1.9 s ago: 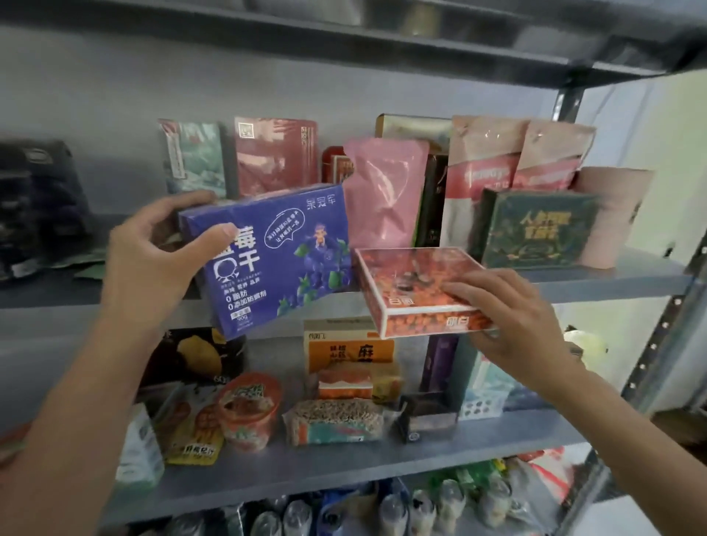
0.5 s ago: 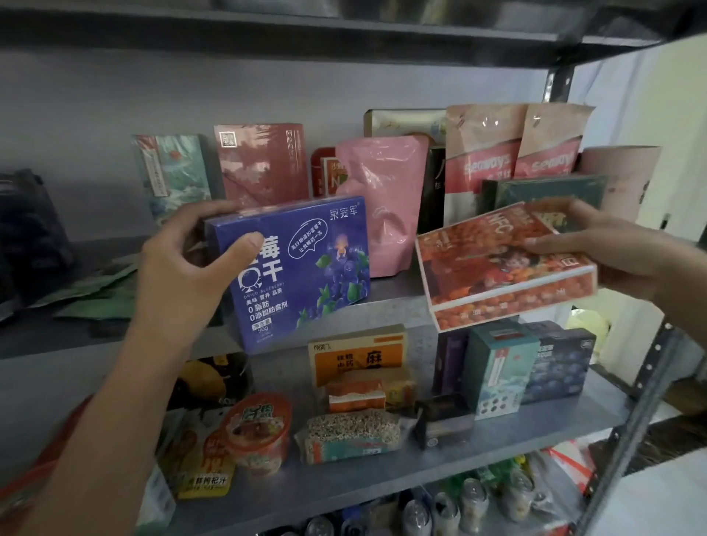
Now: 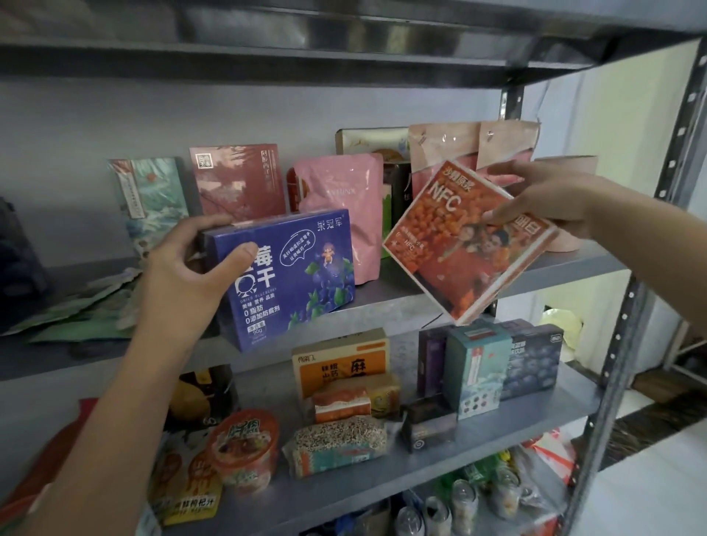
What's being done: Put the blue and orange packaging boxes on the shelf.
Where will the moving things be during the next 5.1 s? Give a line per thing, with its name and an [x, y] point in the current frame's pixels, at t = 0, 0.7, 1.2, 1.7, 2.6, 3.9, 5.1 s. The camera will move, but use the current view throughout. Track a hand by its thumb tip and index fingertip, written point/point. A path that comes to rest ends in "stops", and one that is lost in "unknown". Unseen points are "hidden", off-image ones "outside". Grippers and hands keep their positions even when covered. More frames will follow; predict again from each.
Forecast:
blue dried blueberry box: [283, 277] [263, 279] [250, 274] [252, 268] [250, 266] [253, 267] [245, 269]
orange NFC juice box: [470, 242] [421, 232] [382, 235] [385, 232] [402, 230] stops
clear pouch of dried food: hidden hidden hidden hidden [159, 272] [149, 267] [123, 279]
left hand: [251, 243]/[230, 218] [211, 244]/[205, 220] [202, 242]/[202, 221] [204, 240]/[214, 221] [146, 330]/[165, 287] [93, 310]/[120, 298] [118, 313]/[123, 273]
right hand: [484, 228]/[480, 180] [440, 207]/[395, 176] [390, 193]/[353, 179] [385, 202]/[353, 187] [237, 287]/[220, 211] [239, 290]/[226, 216] [235, 287]/[225, 216]

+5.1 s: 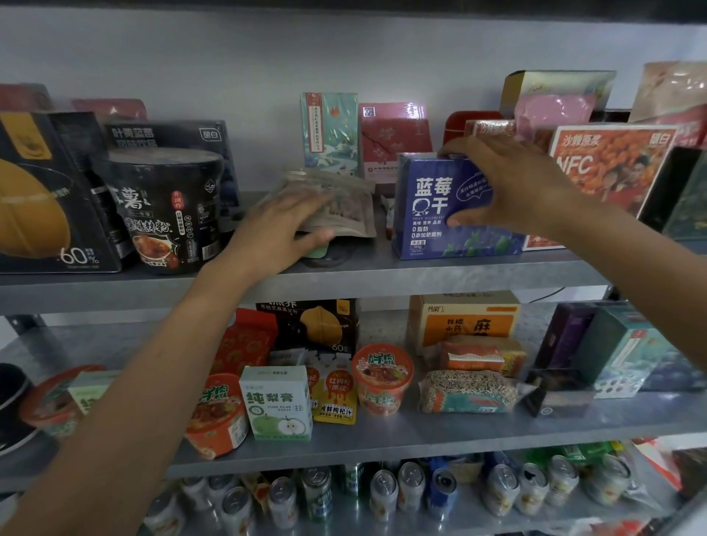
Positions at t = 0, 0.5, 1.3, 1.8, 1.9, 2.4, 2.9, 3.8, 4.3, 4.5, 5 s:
blue dried blueberry box: [458, 207] [460, 206] [450, 202] [321, 158] stops
clear pouch of dried food: [326, 206] [324, 202] [338, 222] stops
left hand: [333, 234]/[329, 200] [338, 246]/[339, 207] [425, 175]/[402, 160] [300, 113]/[263, 123] [293, 111]/[258, 124] [287, 116]/[258, 133] [290, 117]/[264, 132] stops
right hand: [447, 223]/[446, 151] [445, 223]/[445, 151] [480, 190]/[475, 138] [415, 138]/[408, 123] [399, 136]/[400, 135] [378, 154]/[418, 120] [378, 159]/[431, 137] [408, 161]/[405, 151] [401, 75]/[407, 77] [371, 103]/[407, 78] [397, 131]/[402, 87]

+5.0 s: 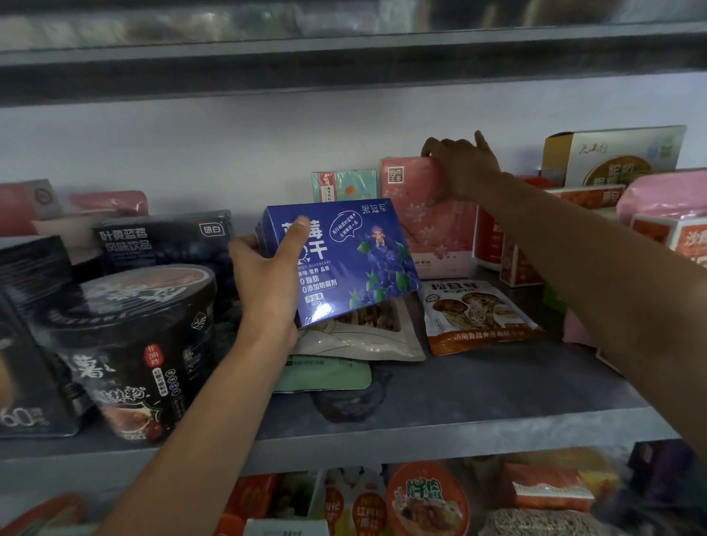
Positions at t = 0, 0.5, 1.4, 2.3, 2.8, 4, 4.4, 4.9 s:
blue dried blueberry box: [340, 259] [348, 261] [456, 315] [516, 314] stops
pink floral box: [429, 217] [441, 217] [449, 208] [449, 208] [449, 208] [449, 208] hidden hidden
white and green pear syrup box: [285, 528] [285, 528] [285, 528] [285, 528] [285, 528] [285, 528] outside outside
left hand: [304, 217]/[273, 233] [311, 218]/[283, 230] [423, 290]/[398, 274] [504, 301]/[468, 266] [484, 341]/[429, 278] outside/[237, 506] outside outside/[235, 532]
right hand: [426, 206]/[429, 159] [449, 191]/[446, 159] [529, 350]/[533, 247] [613, 349]/[627, 264] [619, 356]/[653, 281] outside/[374, 508] outside outside/[338, 530]

